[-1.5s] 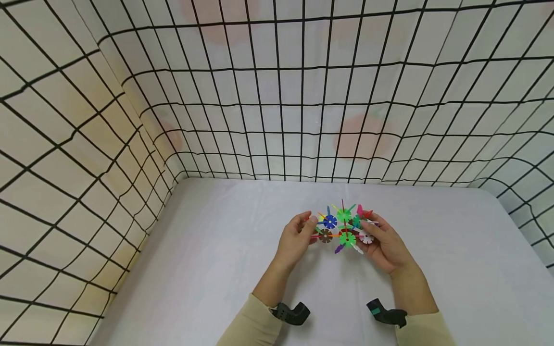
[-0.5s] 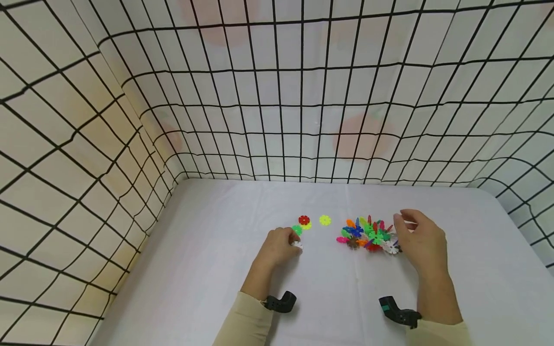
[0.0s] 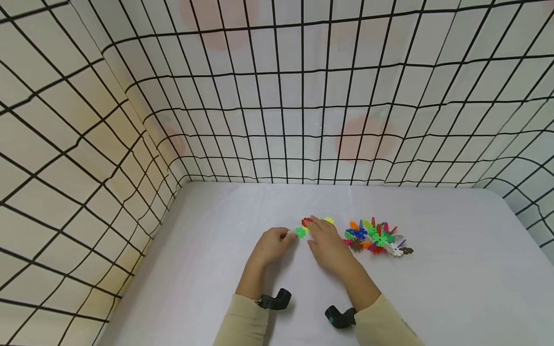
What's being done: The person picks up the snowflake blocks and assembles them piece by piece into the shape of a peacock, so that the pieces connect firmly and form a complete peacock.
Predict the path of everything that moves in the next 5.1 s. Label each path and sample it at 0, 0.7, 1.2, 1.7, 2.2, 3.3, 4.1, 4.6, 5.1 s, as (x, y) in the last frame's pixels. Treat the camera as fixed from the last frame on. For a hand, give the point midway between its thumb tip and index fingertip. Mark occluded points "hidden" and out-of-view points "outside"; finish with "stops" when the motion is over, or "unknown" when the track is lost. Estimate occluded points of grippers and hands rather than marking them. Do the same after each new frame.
white snowflake block: (290, 233) (302, 237) (297, 234) (299, 239) (298, 230) (299, 230) (298, 228) (299, 223) (301, 222)
red snowflake block: (306, 222) (305, 229) (304, 233) (304, 233) (297, 220) (298, 220) (292, 222) stops
neon yellow snowflake block: hidden hidden hidden hidden (313, 234) (305, 231) (304, 222) (298, 215) (300, 215)
neon yellow snowflake block: (329, 221) (329, 221) (329, 221) (329, 221) (329, 221) (329, 221) (318, 232) (307, 228) (308, 228)
left hand: (299, 236) (305, 231) (301, 228) (304, 232) (300, 228) (301, 228) (299, 221) stops

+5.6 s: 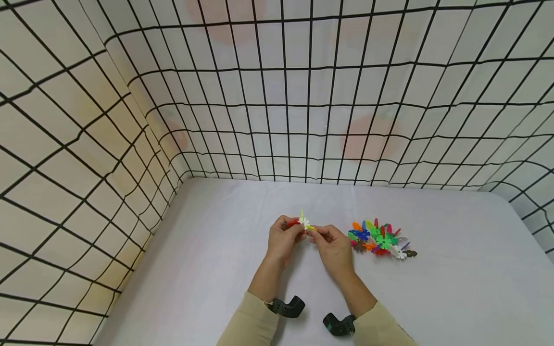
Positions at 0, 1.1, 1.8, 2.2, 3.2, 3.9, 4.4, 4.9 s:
large multicolored snowflake block assembly: (379, 239) (379, 239) (379, 239) (379, 239) (370, 235) (368, 237) (369, 234) (360, 220)
white snowflake block: (305, 222) (292, 220) (300, 224) (304, 227) (308, 229) stops
red snowflake block: (293, 223) (285, 227) (294, 229) (299, 233) (313, 236) (311, 237) (311, 237) (314, 240)
neon yellow snowflake block: (302, 214) (284, 216) (296, 218) (301, 220) (306, 239) stops
neon yellow snowflake block: (312, 228) (301, 221) (305, 220) (308, 220) (309, 222) (307, 222) (307, 222) (311, 225)
right hand: (315, 231) (318, 225) (318, 225) (321, 224) (371, 220) (381, 235) (383, 234) (372, 220)

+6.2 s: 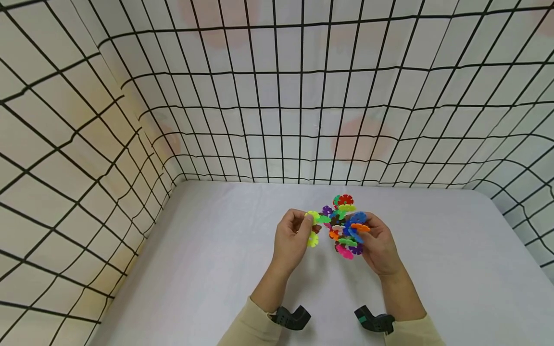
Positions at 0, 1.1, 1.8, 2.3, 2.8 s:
large multicolored snowflake block assembly: (345, 226) (340, 229) (332, 224) (326, 219) (320, 224)
neon yellow snowflake block: (313, 217) (311, 218) (308, 215) (311, 206) (311, 211)
left hand: (316, 217) (315, 218) (308, 211) (324, 224) (316, 230)
right hand: (356, 223) (349, 224) (341, 222) (331, 222) (345, 219)

